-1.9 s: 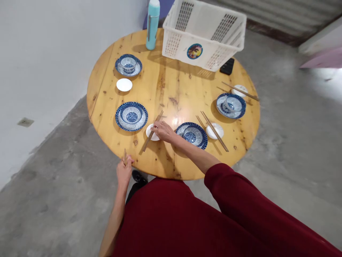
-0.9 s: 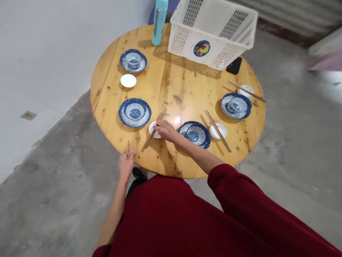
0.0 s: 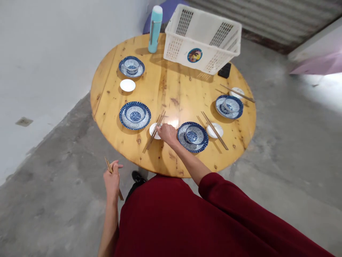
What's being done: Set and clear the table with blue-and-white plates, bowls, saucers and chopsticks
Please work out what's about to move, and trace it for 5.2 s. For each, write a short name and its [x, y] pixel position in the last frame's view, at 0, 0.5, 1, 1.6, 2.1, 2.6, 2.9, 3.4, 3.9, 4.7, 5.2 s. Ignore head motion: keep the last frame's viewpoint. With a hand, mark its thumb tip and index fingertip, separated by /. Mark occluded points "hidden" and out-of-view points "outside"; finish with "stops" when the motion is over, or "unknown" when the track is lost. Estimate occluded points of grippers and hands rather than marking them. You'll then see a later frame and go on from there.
pair of wooden chopsticks: [114, 178] [109, 181] [108, 179] [115, 172] [114, 159] [107, 131] [102, 130] [83, 118] [70, 108] [89, 87] [118, 80]
left hand: [117, 164]/[119, 161] [112, 166]/[114, 163] [113, 165]/[115, 162] [121, 161]/[125, 159] [126, 159]/[126, 163] [86, 180]/[90, 174] [83, 184]/[89, 179] [67, 150]/[75, 147] [60, 119]/[71, 126] [71, 87]/[76, 97] [103, 80]/[104, 88]
right hand: [158, 127]/[161, 130] [157, 128]/[158, 130] [158, 128]/[158, 130] [139, 139]/[137, 139] [109, 164]/[117, 169] [105, 123]/[111, 130] [101, 123]/[109, 130] [81, 107]/[88, 115] [67, 91]/[74, 99] [99, 77]/[103, 84] [129, 75]/[129, 77]

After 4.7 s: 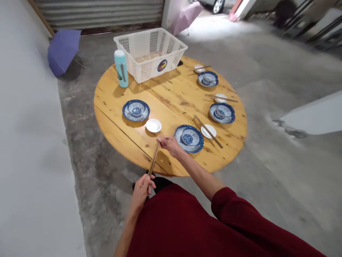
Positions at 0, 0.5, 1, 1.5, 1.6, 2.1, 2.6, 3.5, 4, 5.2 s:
pair of wooden chopsticks: [154, 157] [155, 126] [154, 120] stops
left hand: [151, 174]/[154, 178] [153, 139]/[153, 145] [150, 132]/[150, 137] [148, 133]/[150, 136] [149, 132]/[150, 136] [149, 133]/[148, 136] [148, 133]/[148, 137] [129, 152]/[129, 153] [147, 163]/[147, 163] [179, 184]/[180, 186]
right hand: [156, 139]/[158, 141] [156, 115]/[158, 117] [156, 113]/[158, 114] [157, 114]/[157, 115] [157, 114]/[157, 115] [157, 114]/[158, 117] [157, 114]/[158, 118] [161, 137]/[159, 141] [163, 156]/[161, 161] [194, 198]/[188, 200]

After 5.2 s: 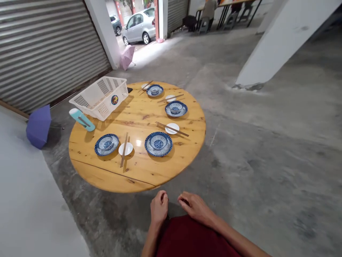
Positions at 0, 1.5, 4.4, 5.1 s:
pair of wooden chopsticks: [125, 150] [125, 150] [141, 132] hidden
left hand: [165, 195]/[169, 196] [230, 111]/[232, 113] [147, 129]/[146, 134] [173, 127]/[172, 132]

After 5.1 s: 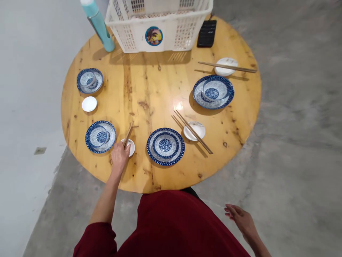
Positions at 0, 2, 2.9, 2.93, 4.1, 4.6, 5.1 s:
pair of wooden chopsticks: hidden [241, 163] outside outside outside outside [281, 53]
left hand: [128, 145]/[123, 145] [246, 165]/[230, 166] outside outside outside [288, 53]/[285, 61] [264, 55]/[265, 62]
right hand: [228, 204]/[226, 206] [224, 175]/[216, 170] outside/[322, 175] outside/[328, 172] outside/[338, 37] [335, 45]/[334, 47] [287, 36]/[268, 41]

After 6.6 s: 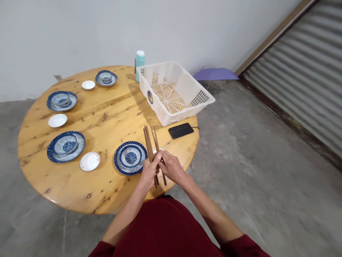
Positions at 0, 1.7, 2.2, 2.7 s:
pair of wooden chopsticks: [151, 156] [219, 133] [204, 137] [199, 133]
right hand: [159, 160]/[155, 156] [210, 131]/[205, 134] [196, 137]/[193, 141] [197, 128]/[192, 133]

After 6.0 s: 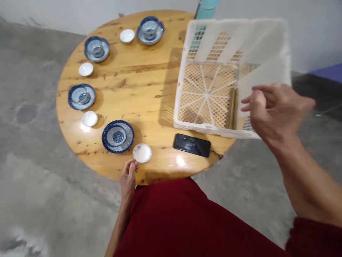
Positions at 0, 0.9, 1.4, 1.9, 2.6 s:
left hand: [125, 183]/[122, 178] [91, 205]/[102, 197] [55, 219]/[67, 211] [27, 181]/[42, 180] [10, 126]/[24, 129]
right hand: [251, 99]/[235, 87] [125, 185]/[125, 183] [75, 208]/[79, 207] [44, 169]/[47, 170] [31, 128]/[33, 130]

